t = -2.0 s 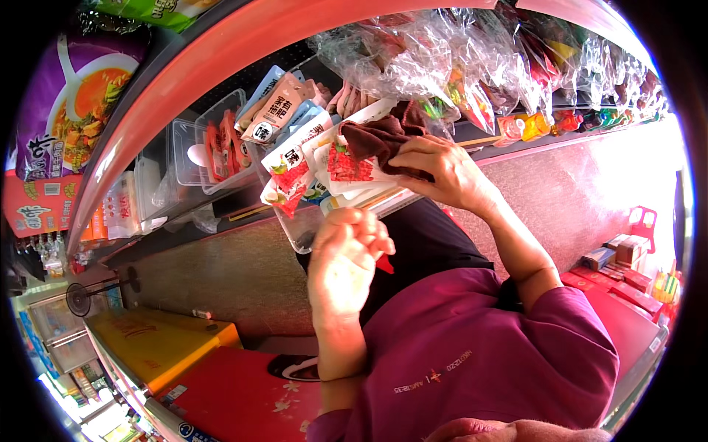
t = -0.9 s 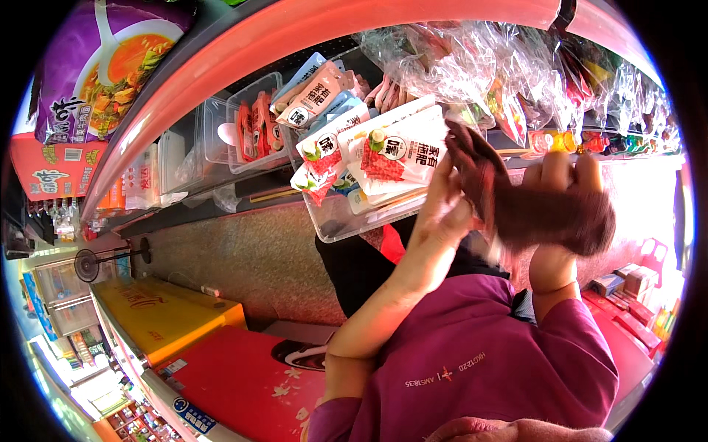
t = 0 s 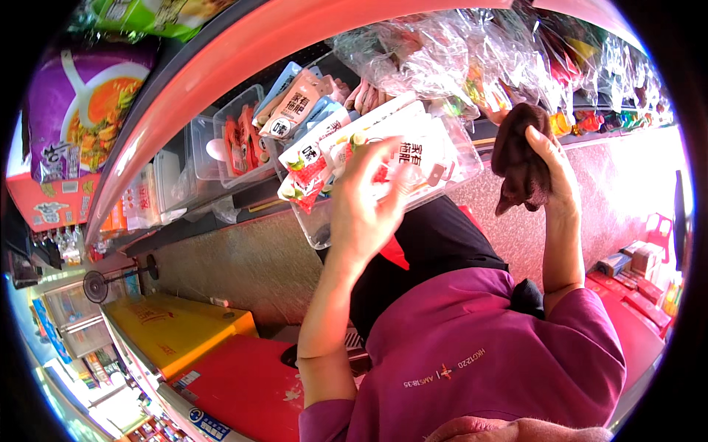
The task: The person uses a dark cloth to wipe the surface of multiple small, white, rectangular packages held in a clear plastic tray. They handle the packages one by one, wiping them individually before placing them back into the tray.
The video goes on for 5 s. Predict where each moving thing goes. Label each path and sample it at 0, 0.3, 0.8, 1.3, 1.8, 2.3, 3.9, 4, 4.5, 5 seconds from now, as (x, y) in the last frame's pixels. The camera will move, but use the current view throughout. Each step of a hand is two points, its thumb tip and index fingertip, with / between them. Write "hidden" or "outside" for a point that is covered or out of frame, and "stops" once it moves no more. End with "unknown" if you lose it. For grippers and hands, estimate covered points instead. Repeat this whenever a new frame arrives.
dark brown cloth: (520, 157) (445, 161) (448, 67) (449, 109) (462, 128) (370, 119) (428, 147) (368, 223) (423, 185) (397, 272)
bunch of white snack packets: hidden hidden hidden hidden hidden (350, 183) (381, 246) (409, 302) (350, 265) (317, 185)
left hand: (408, 167)/(397, 141) (382, 159)/(369, 121) (385, 178)/(372, 138) (390, 187)/(376, 148) (382, 188)/(378, 173) (326, 182)/(357, 151) (394, 247)/(393, 212) (402, 261)/(387, 224) (346, 271)/(350, 237) (327, 201)/(322, 184)
right hand: (527, 128)/(505, 112) (431, 175)/(408, 137) (427, 46)/(423, 22) (434, 97)/(434, 75) (448, 118)/(441, 97) (354, 150)/(353, 76) (427, 185)/(430, 148) (387, 260)/(368, 237) (425, 212)/(408, 187) (410, 295)/(394, 274)

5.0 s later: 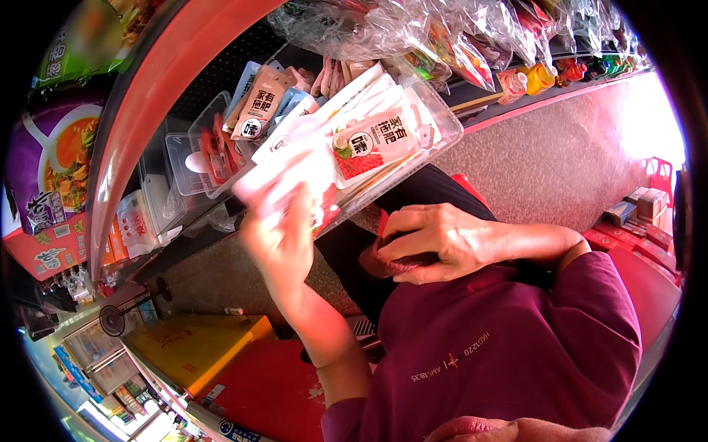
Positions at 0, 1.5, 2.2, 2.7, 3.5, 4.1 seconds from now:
dark brown cloth: (389, 254) (405, 223) (401, 220) (361, 194) (373, 208) (444, 110)
bunch of white snack packets: (290, 177) (385, 159) hidden hidden hidden hidden
bunch of white snack packets: hidden hidden (261, 194) (398, 256) (414, 266) (354, 120)
left hand: (303, 191)/(296, 175) (377, 149)/(366, 136) (260, 195)/(238, 155) (389, 241)/(383, 211) (407, 253)/(400, 234) (339, 133)/(344, 107)
right hand: (407, 276)/(387, 256) (412, 247)/(393, 222) (406, 243)/(392, 214) (381, 225)/(360, 190) (388, 230)/(374, 208) (437, 120)/(439, 98)

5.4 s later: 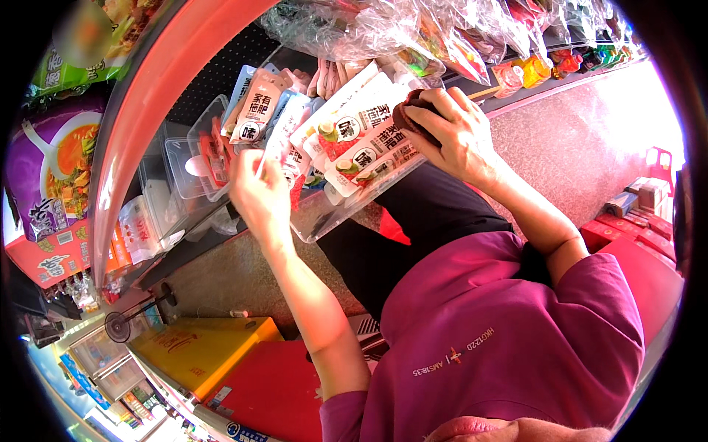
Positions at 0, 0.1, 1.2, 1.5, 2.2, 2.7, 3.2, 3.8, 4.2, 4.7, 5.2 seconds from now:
dark brown cloth: (414, 117) (414, 117) (398, 137) (432, 178) (411, 199) (398, 218) (389, 226) (389, 233) (389, 220) (394, 198) (397, 192)
single white snack packet: (281, 135) (250, 155) (420, 246) (387, 236) (392, 228) (357, 220) (339, 226) (367, 223) (384, 233) (387, 230) (388, 229)
left hand: (272, 155)/(263, 160) (246, 176)/(243, 181) (370, 267)/(391, 269) (335, 271)/(366, 212) (403, 222)/(390, 213) (342, 224)/(344, 216) (313, 229)/(336, 203) (357, 214)/(382, 193) (366, 218)/(389, 196) (372, 205)/(405, 202) (373, 203)/(406, 199)
right hand: (415, 133)/(411, 110) (414, 134)/(411, 109) (406, 141)/(395, 135) (421, 127)/(395, 143) (407, 212)/(393, 197) (385, 249)/(374, 208) (395, 252)/(383, 225) (393, 253)/(388, 229) (396, 238)/(392, 213) (399, 214)/(397, 188) (397, 209)/(396, 182)

